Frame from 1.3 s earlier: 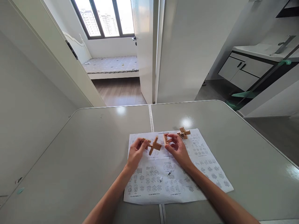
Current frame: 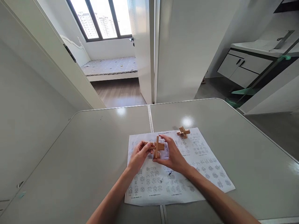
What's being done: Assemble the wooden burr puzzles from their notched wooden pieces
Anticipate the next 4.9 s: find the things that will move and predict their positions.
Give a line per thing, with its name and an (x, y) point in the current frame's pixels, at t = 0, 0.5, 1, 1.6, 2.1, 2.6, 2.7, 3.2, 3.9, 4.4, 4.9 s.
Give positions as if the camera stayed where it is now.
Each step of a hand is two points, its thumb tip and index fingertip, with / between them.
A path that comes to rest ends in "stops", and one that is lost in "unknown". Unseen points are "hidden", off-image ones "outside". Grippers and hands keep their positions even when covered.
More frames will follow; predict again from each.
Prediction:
flat brown wooden piece with side notch: (156, 156) (156, 156) (156, 156) (156, 156) (156, 156) (156, 156) (156, 156) (154, 153) (152, 150) (136, 142) (129, 141)
flat brown wooden piece with closed slot: (157, 147) (159, 148) (160, 148) (163, 144) (162, 145) (163, 150) (162, 151) (158, 151) (156, 147) (139, 138) (131, 136)
flat brown notched wooden piece: (157, 147) (157, 147) (152, 146) (141, 142) (147, 152) (149, 154) (149, 154) (150, 157) (148, 154) (134, 146) (129, 146)
left hand: (150, 143)/(151, 147) (150, 143)/(151, 147) (147, 141)/(146, 145) (135, 135)/(136, 140) (149, 144)/(149, 143) (149, 146)/(150, 145) (150, 146)/(151, 143) (163, 164)/(158, 142) (159, 157)/(155, 141) (143, 142)/(136, 134) (137, 139)/(128, 131)
right hand: (155, 159)/(159, 137) (155, 159)/(159, 137) (157, 158)/(161, 137) (159, 153)/(163, 134) (159, 155)/(160, 135) (162, 160)/(159, 139) (161, 161)/(157, 140) (158, 162)/(155, 141) (164, 143)/(161, 140) (182, 128)/(171, 134) (178, 130)/(173, 134)

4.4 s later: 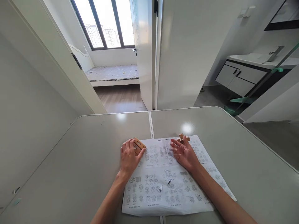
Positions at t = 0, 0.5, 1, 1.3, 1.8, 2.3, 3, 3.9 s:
flat brown wooden piece with side notch: (137, 148) (130, 146) (128, 146) stops
flat brown wooden piece with closed slot: (140, 144) (132, 142) stops
flat brown notched wooden piece: (135, 152) (130, 151) (124, 151) stops
pale wooden key bar with narrow neck: (184, 138) (182, 139) (163, 154) (159, 157) (158, 157) (159, 159) stops
pale notched wooden bar: (182, 137) (182, 139) (163, 153) (159, 156) (158, 155) (158, 159) stops
pale notched wooden bar: (182, 139) (182, 139) (162, 156) (159, 158) (158, 158) (158, 160) stops
left hand: (143, 148)/(137, 140) (138, 145)/(130, 137) (158, 165)/(160, 149) (162, 167)/(162, 156) (160, 165)/(162, 155) (161, 171)/(162, 156) (165, 173)/(162, 155) (162, 172)/(163, 155)
right hand: (183, 135)/(172, 141) (179, 137)/(174, 141) (160, 161)/(159, 173) (158, 164)/(159, 175) (159, 164)/(160, 172) (159, 168)/(164, 175) (158, 166)/(160, 174) (158, 168)/(164, 175)

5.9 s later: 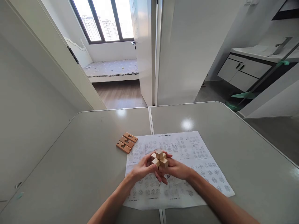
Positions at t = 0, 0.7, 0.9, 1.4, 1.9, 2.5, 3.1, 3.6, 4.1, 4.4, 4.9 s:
pale wooden key bar with narrow neck: (160, 159) (158, 157) (158, 157) (157, 152) (157, 154) (156, 154) (161, 158) (160, 155) (156, 150) (157, 149) (153, 150)
pale notched wooden bar: (160, 159) (157, 157) (157, 157) (157, 152) (157, 154) (156, 154) (159, 160) (159, 159) (155, 151) (156, 150) (153, 151)
pale notched wooden bar: (160, 159) (158, 156) (158, 156) (157, 151) (157, 152) (156, 152) (159, 159) (159, 158) (155, 152) (156, 150) (152, 151)
left hand: (158, 167)/(167, 155) (160, 171)/(162, 151) (160, 169)/(161, 150) (163, 161)/(156, 144) (163, 161)/(156, 144) (163, 161)/(157, 145) (165, 166)/(164, 154) (164, 166)/(164, 152) (159, 158)/(158, 145) (157, 156)/(158, 146) (148, 146)/(153, 147)
right hand: (158, 169)/(159, 179) (155, 166)/(159, 174) (155, 164)/(159, 172) (156, 156)/(156, 159) (155, 160)/(156, 161) (158, 157)/(159, 161) (160, 159)/(160, 162) (159, 159)/(160, 162) (157, 156)/(159, 160) (160, 152)/(165, 159) (161, 150)/(159, 150)

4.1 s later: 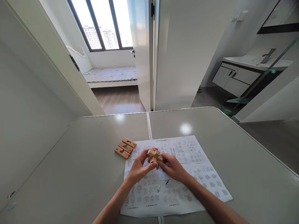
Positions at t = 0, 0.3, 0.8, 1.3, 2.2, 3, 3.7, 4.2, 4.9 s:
pale wooden key bar with narrow neck: (155, 156) (156, 154) (153, 155) (154, 157) (155, 159) (156, 159) (156, 157) (162, 147) (157, 151)
left hand: (158, 163)/(157, 150) (156, 161)/(157, 151) (147, 151)/(152, 152) (150, 151)/(157, 156) (155, 158)/(158, 154) (155, 159)/(158, 155) (155, 157)/(156, 149) (158, 161)/(159, 153) (153, 153)/(154, 150)
right hand: (156, 161)/(158, 166) (159, 157)/(163, 165) (160, 155)/(158, 155) (160, 156)/(161, 164) (159, 157)/(164, 164) (159, 157)/(165, 163) (160, 155)/(163, 163) (167, 146)/(167, 154) (161, 152)/(160, 151)

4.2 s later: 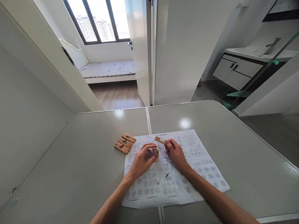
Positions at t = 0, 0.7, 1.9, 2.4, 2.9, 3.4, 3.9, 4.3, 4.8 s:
pale wooden key bar with narrow neck: (161, 141) (155, 146) stops
pale notched wooden bar: (156, 153) (154, 150) (156, 153) (161, 164) (163, 165) (163, 164) (163, 163) (161, 159) (162, 162)
pale notched wooden bar: (156, 151) (153, 153) (154, 153) (158, 164) (160, 166) (161, 165) (160, 165) (159, 165) (159, 168)
left hand: (157, 155)/(158, 148) (152, 148)/(153, 144) (154, 150)/(153, 153) (157, 156)/(149, 164) (159, 159)/(154, 166) (158, 159)/(155, 166) (158, 159)/(156, 165) (157, 158)/(156, 161) (158, 160)/(155, 164)
right hand: (166, 141)/(166, 148) (160, 146)/(159, 146) (159, 152)/(158, 154) (160, 152)/(165, 160) (161, 153)/(168, 159) (161, 153)/(167, 159) (161, 152)/(168, 160) (160, 152)/(162, 162) (159, 154)/(163, 164)

